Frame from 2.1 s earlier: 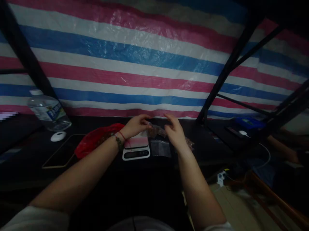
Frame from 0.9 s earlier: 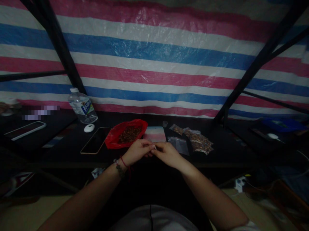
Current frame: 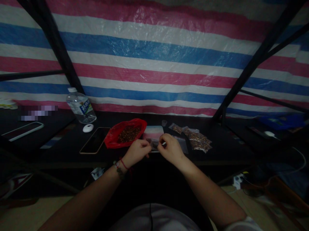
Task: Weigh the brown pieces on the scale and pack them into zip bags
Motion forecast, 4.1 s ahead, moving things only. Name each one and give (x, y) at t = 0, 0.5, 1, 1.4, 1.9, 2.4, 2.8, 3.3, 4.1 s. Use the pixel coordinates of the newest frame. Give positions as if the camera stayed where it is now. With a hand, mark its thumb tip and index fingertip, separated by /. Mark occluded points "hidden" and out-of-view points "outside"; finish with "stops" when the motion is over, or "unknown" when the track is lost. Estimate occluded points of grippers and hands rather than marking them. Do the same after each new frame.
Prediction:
clear zip bag for brown pieces: (154, 146) (154, 148) (154, 143) (129, 125) (124, 130) (125, 128) (124, 128) (149, 139) (176, 135)
left hand: (150, 148)/(149, 154) (153, 143)/(153, 144) (149, 144)/(150, 138) (129, 129)/(126, 125) (122, 128)/(121, 126) (121, 125)/(122, 124) (121, 127)/(122, 125) (146, 138)/(143, 139) (150, 147)/(149, 150)
right hand: (161, 144)/(158, 145) (157, 150)/(153, 148) (160, 145)/(155, 136) (165, 136)/(160, 132) (163, 139)/(159, 137) (163, 138)/(159, 138) (161, 141)/(158, 141) (157, 143)/(156, 141) (182, 127)/(179, 128)

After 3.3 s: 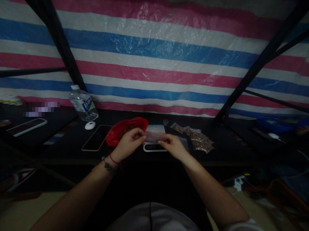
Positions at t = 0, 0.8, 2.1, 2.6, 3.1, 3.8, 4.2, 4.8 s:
clear zip bag for brown pieces: (152, 137) (181, 135) (176, 142) stops
clear zip bag for brown pieces: (178, 128) (178, 128) (178, 128) (175, 127) (154, 134) (148, 147) (150, 149) (155, 148)
left hand: (148, 137)/(145, 138) (152, 146)/(150, 149) (151, 149)/(151, 151) (150, 146)/(148, 150) (147, 135)/(148, 140) (149, 143)/(150, 148) (153, 146)/(151, 151) (151, 152)/(150, 156)
right hand: (158, 142)/(157, 140) (185, 127)/(181, 127) (175, 140)/(173, 137) (179, 130)/(178, 128) (163, 136)/(157, 128) (152, 152)/(148, 145) (151, 151)/(149, 145) (161, 145)/(159, 145)

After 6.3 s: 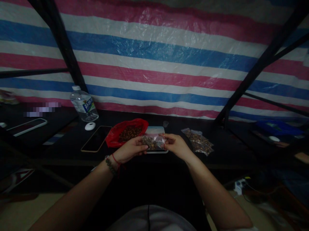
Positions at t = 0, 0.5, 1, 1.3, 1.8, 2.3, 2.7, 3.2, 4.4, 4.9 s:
clear zip bag for brown pieces: (154, 142) (134, 128) (125, 131) (125, 131) (123, 126) (139, 131) (153, 137) (156, 136) (174, 144) (178, 140)
left hand: (149, 147)/(150, 142) (135, 131)/(137, 126) (122, 131)/(123, 126) (121, 129)/(122, 126) (119, 127)/(121, 123) (133, 131)/(132, 127) (148, 140)/(145, 136) (146, 138)/(145, 136) (152, 148)/(151, 151) (151, 150)/(152, 152)
right hand: (161, 147)/(158, 136) (165, 139)/(164, 129) (163, 142)/(161, 133) (163, 142)/(161, 134) (163, 142)/(160, 136) (158, 148)/(157, 135) (160, 141)/(161, 143) (168, 136)/(165, 136) (177, 138)/(178, 131) (172, 140)/(173, 133)

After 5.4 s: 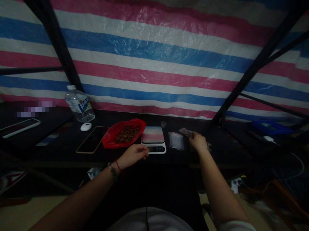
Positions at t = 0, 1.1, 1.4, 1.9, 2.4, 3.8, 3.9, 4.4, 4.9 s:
clear zip bag for brown pieces: (193, 137) (146, 151) (150, 151) (150, 152) (151, 154) (123, 132) (122, 132) (127, 134) (127, 124)
left hand: (149, 152)/(150, 153) (149, 148)/(147, 153) (152, 152)/(150, 157) (149, 157)/(148, 162) (150, 158)/(149, 163) (120, 132)/(118, 128) (119, 132)/(118, 128) (123, 130)/(124, 127) (126, 120)/(127, 119)
right hand: (190, 137)/(192, 134) (157, 141)/(157, 137) (147, 159)/(146, 155) (154, 156)/(155, 160) (156, 157)/(150, 160) (159, 147)/(156, 146) stops

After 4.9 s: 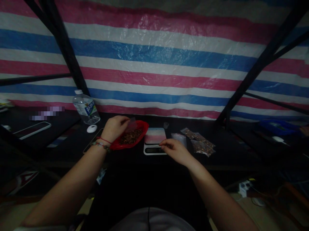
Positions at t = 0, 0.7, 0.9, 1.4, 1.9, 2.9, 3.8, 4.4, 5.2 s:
clear zip bag for brown pieces: (130, 125) (156, 141) (157, 151) (172, 137) (181, 141) stops
clear zip bag for brown pieces: (189, 133) (189, 133) (189, 133) (189, 133) (189, 133) (171, 131) (151, 151) (155, 158) (153, 158)
left hand: (129, 122)/(130, 121) (154, 147)/(151, 149) (153, 148)/(152, 151) (152, 147)/(151, 150) (153, 150)/(152, 152) (150, 145)/(150, 140) (153, 150)/(152, 155) (156, 153)/(154, 158) (150, 158)/(149, 164)
right hand: (163, 147)/(159, 147) (164, 141)/(165, 143) (164, 143)/(164, 146) (175, 134)/(174, 134) (193, 135)/(193, 132) (179, 131)/(179, 132) (150, 160)/(147, 147) (155, 153)/(149, 159) (158, 155)/(153, 153)

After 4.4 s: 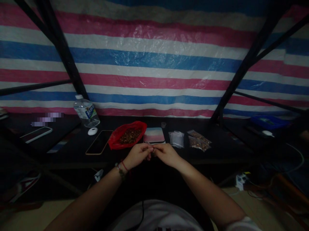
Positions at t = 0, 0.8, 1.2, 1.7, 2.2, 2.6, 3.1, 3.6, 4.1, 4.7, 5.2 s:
clear zip bag for brown pieces: (153, 151) (151, 151) (152, 153) (152, 149) (132, 130) (134, 130) (136, 128) (132, 127) (151, 135) (150, 140) (121, 127)
left hand: (154, 149)/(153, 154) (149, 155)/(149, 159) (152, 155)/(151, 155) (147, 151)/(149, 145) (130, 132)/(130, 127) (133, 129)/(134, 126) (135, 127)/(136, 124) (131, 123)/(132, 123) (143, 133)/(142, 133) (145, 139)/(146, 138) (117, 129)/(117, 128)
right hand: (153, 149)/(149, 155) (157, 151)/(152, 150) (154, 156)/(150, 156) (157, 154)/(153, 145) (162, 142)/(160, 139) (163, 144)/(160, 141) (163, 144)/(160, 142) (163, 145)/(160, 144) (158, 145)/(158, 136) (152, 146)/(152, 144) (137, 132)/(138, 131)

